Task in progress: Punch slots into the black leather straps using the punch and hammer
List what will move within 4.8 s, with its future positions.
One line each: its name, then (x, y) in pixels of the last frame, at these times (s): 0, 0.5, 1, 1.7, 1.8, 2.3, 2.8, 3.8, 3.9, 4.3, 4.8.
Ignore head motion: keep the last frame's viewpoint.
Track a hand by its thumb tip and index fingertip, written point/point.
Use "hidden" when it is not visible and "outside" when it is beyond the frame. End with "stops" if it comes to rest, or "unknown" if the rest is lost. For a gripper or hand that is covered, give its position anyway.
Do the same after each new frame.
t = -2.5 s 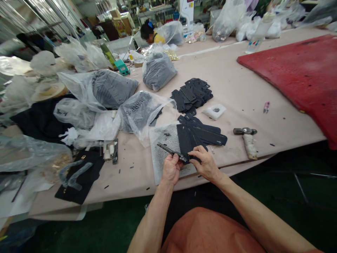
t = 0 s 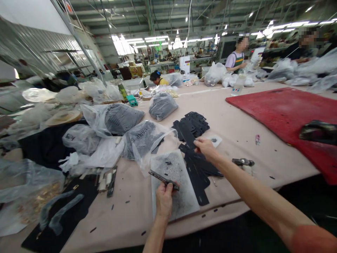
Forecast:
metal slot punch: (164, 180) (165, 182) (166, 183) (166, 184) (166, 183) (167, 183) (161, 184) (172, 171) (174, 173) (170, 177) (177, 173)
black leather strap: (187, 135) (180, 131) hidden hidden hidden hidden hidden hidden hidden hidden hidden
black leather strap: (199, 188) (199, 188) (199, 188) (199, 188) (199, 188) (200, 194) (191, 180) (191, 179) (192, 178) (193, 194) (192, 198)
left hand: (174, 183)/(174, 183) (174, 186)/(174, 184) (174, 187)/(175, 185) (173, 188)/(175, 186) (173, 188)/(175, 186) (173, 188)/(175, 185) (170, 187)/(172, 185) (179, 176)/(180, 175) (180, 179)/(181, 177) (178, 182)/(180, 179) (183, 176)/(185, 173)
right hand: (195, 143)/(195, 145) (200, 183)/(204, 184) (201, 190)/(203, 184) (200, 185)/(198, 176) (198, 181)/(192, 168) (207, 175)/(204, 177) (205, 170)/(203, 170) (195, 181)/(196, 178) (193, 176)/(195, 173) (194, 189)/(190, 177) (192, 187)/(190, 179)

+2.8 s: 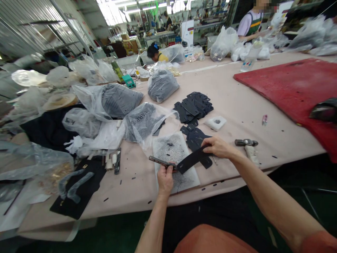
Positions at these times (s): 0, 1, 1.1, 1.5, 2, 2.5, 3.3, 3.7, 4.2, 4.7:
metal slot punch: (163, 163) (173, 151) (174, 153) (171, 156) (178, 153) (178, 153) (182, 153) (184, 151) (186, 153) (187, 150)
black leather strap: (192, 160) (192, 158) (193, 158) (193, 171) (193, 174) (194, 174) (194, 175) (194, 174) (191, 174) (191, 174)
hammer with wrapped handle: (250, 150) (250, 150) (250, 150) (250, 150) (250, 150) (250, 150) (250, 150) (250, 150) (250, 150) (246, 142)
left hand: (171, 165)/(173, 163) (180, 156)/(181, 154) (180, 158)/(182, 156) (179, 160)/(181, 158) (184, 155)/(186, 153) (185, 155)/(187, 154) (186, 155)/(188, 154) stops
right hand: (206, 150)/(204, 150) (195, 160)/(196, 157) (194, 155)/(195, 153) (194, 167)/(190, 156) (193, 165)/(191, 158) (192, 163)/(191, 157) (193, 163)/(191, 157) (196, 169)/(194, 161) (246, 161)/(254, 157) (243, 146)/(244, 142)

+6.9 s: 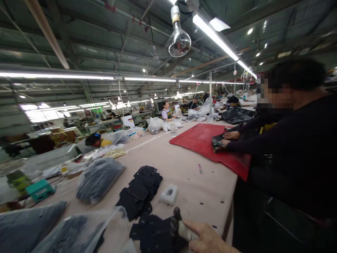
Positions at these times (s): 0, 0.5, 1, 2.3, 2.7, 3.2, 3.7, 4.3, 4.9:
hammer with wrapped handle: (182, 228) (204, 201) (208, 206) (214, 212) stops
right hand: (192, 247)/(181, 227) (207, 210)/(203, 198) (209, 220)/(207, 212) outside outside outside outside outside outside

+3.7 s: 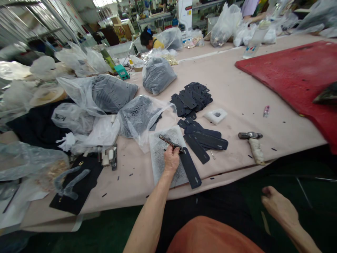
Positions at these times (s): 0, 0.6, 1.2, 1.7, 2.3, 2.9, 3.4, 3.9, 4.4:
metal slot punch: (171, 143) (172, 144) (174, 148) (176, 149) (177, 152) (180, 154) (179, 153) (187, 149) (208, 155)
black leather strap: (190, 168) (190, 168) (179, 143) (181, 143) (182, 142) (182, 142) (181, 142) stops
left hand: (177, 148)/(178, 148) (178, 148)/(180, 148) (179, 152)/(181, 150) (181, 153)/(183, 150) (182, 155)/(184, 152) (183, 155)/(186, 153) (182, 155)/(185, 152) (185, 156)/(187, 152) (191, 159)/(187, 150)
right hand: (262, 191)/(261, 191) (194, 167)/(196, 169) (187, 148)/(186, 147) (190, 158)/(189, 157) (191, 159)/(189, 156) (191, 159)/(188, 157) (191, 159)/(188, 157) (187, 151)/(187, 151) (211, 148)/(214, 150)

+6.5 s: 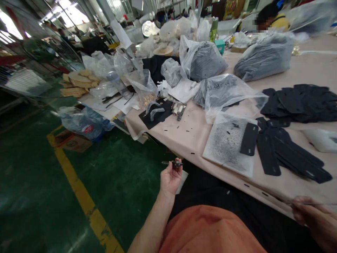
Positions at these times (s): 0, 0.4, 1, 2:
metal slot punch: (174, 164) (169, 162) stops
thin metal pin: hidden (185, 158) (170, 158) (171, 159)
left hand: (172, 162)/(172, 161) (166, 162)/(167, 160) stops

